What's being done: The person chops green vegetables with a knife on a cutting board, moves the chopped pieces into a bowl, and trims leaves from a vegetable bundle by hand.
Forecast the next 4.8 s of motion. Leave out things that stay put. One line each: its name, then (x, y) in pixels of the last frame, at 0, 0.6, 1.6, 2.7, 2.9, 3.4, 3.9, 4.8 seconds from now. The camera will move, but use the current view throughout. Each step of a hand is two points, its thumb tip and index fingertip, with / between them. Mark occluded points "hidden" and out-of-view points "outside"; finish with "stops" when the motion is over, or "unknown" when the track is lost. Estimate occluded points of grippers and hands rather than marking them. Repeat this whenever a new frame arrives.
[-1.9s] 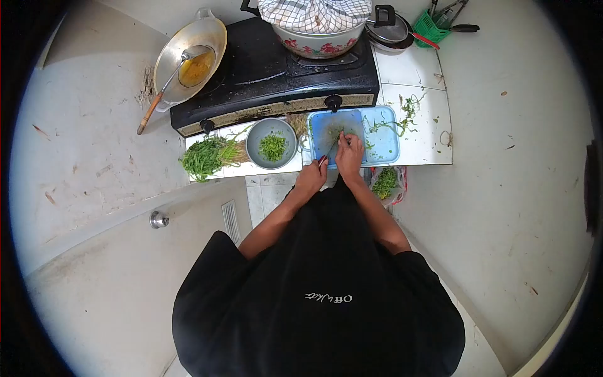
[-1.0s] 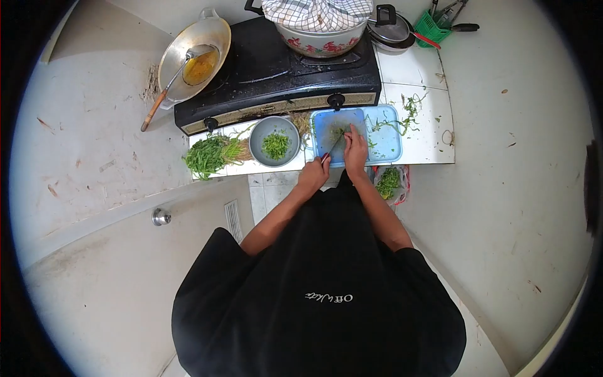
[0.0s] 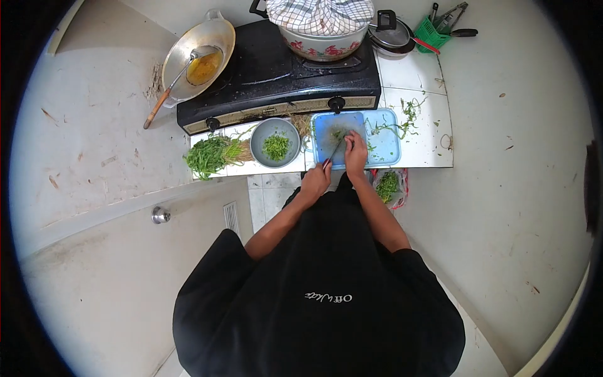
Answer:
right hand: (349, 139)/(351, 131) (354, 142)/(355, 133) (354, 149)/(350, 141) (352, 147)/(349, 141) (352, 150)/(349, 140) (354, 151)/(352, 137) (353, 145)/(361, 131) (350, 146)/(354, 133)

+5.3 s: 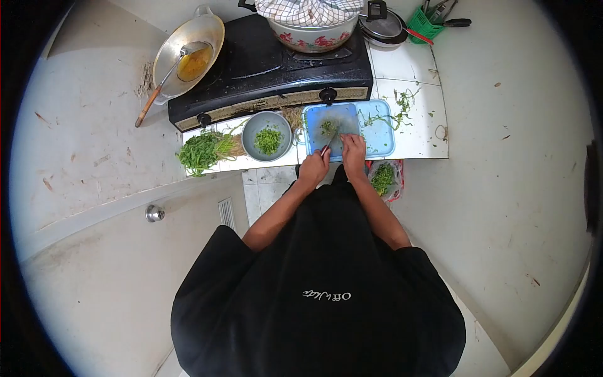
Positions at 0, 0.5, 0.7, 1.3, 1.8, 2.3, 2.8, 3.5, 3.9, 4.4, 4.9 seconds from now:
right hand: (344, 140)/(343, 135) (345, 138)/(350, 125) (345, 139)/(348, 126) (345, 138)/(344, 134) (341, 137)/(340, 132) (343, 140)/(340, 134) (346, 142)/(342, 135) (347, 146)/(342, 136) (346, 140)/(348, 129) stops

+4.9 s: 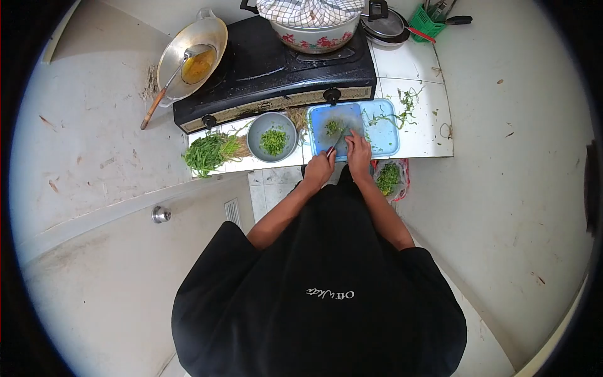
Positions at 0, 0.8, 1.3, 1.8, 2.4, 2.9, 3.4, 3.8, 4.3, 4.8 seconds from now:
small kitchen knife: (336, 142) (333, 140) (339, 148) (325, 137) (324, 139) (322, 139) (326, 139) (348, 146) (349, 146) (337, 140)
leafy green vegetable sprig: (403, 116) (403, 116) (403, 116) (403, 117) (384, 121) (373, 122) (369, 139) (367, 140) (367, 139) (364, 143)
left hand: (335, 153)/(325, 159) (332, 151)/(322, 158) (335, 161)/(324, 167) (324, 148)/(314, 155) (322, 149)/(313, 156) (321, 150)/(313, 157) (327, 149)/(317, 156) (344, 154)/(332, 159) (345, 154)/(333, 158) (337, 151)/(329, 155)
right hand: (350, 141)/(352, 131) (349, 142)/(351, 133) (375, 133)/(375, 126) (394, 128)/(396, 125) (400, 117)/(397, 109) (383, 116)/(383, 100) (371, 145)/(372, 134) (368, 143)/(369, 139) (373, 142)/(373, 139) (372, 133)/(372, 123)

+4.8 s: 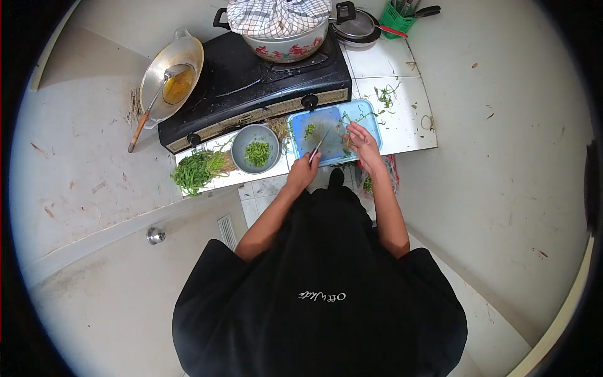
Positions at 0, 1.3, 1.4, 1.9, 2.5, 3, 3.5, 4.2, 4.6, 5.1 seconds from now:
small kitchen knife: (318, 145) (319, 158) (322, 154) (320, 153) (299, 151) (297, 148) stops
leafy green vegetable sprig: (346, 144) (321, 143) (321, 142) (320, 142) (318, 142) (327, 139) (316, 137) (318, 139) (323, 133) (316, 149)
left hand: (319, 156)/(313, 161) (318, 169)/(309, 178) (320, 166)/(311, 174) (319, 165)/(309, 171) (300, 167)/(295, 175) (296, 164)/(292, 172) stops
right hand: (352, 134)/(351, 124) (334, 147)/(333, 144) (334, 146)/(333, 145) (345, 143)/(345, 139) (328, 145)/(320, 137) (339, 140)/(329, 134) (319, 132)/(315, 127) (321, 138)/(318, 132) (329, 135)/(327, 130) (321, 148)/(315, 146)

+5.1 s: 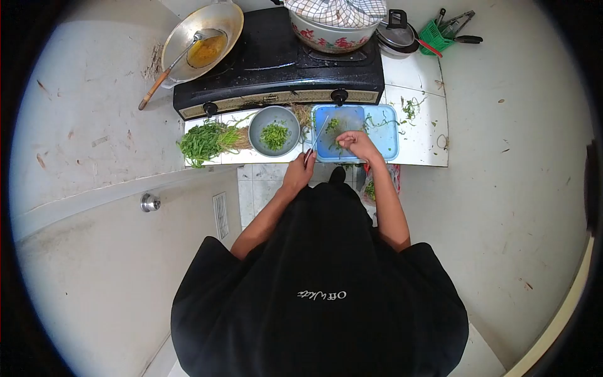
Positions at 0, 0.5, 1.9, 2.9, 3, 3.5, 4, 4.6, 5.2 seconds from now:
small kitchen knife: (315, 140) (316, 140) (315, 147) (329, 146) (330, 147) (332, 147) (330, 145) (334, 144) (335, 142)
leafy green vegetable sprig: (336, 144) (342, 136) (347, 137) (342, 134) (343, 133) (342, 134) (343, 135) stops
left hand: (315, 155)/(307, 161) (314, 155)/(307, 161) (315, 156)/(308, 161) (327, 158)/(317, 166) (328, 158)/(317, 167) (329, 158)/(318, 165) (327, 156)/(317, 162) (332, 154)/(321, 162) (332, 153)/(321, 159)
right hand: (342, 144)/(336, 141) (344, 133)/(343, 130) (353, 144)/(354, 133) (346, 136)/(345, 134) stops

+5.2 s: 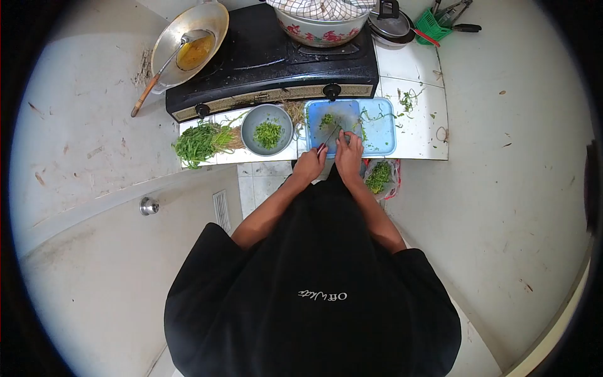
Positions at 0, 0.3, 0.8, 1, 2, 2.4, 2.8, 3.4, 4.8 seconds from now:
leafy green vegetable sprig: (341, 132) (341, 132) (342, 132) (342, 132) (343, 131) (346, 133) (347, 135) (362, 124) (340, 133)
right hand: (338, 143)/(341, 131) (339, 144)/(341, 131) (347, 138)/(350, 127) (348, 136)/(352, 125) (344, 134)/(351, 124) (351, 135)/(353, 125) (351, 139)/(351, 132) (366, 130)/(367, 120) (342, 144)/(343, 131)

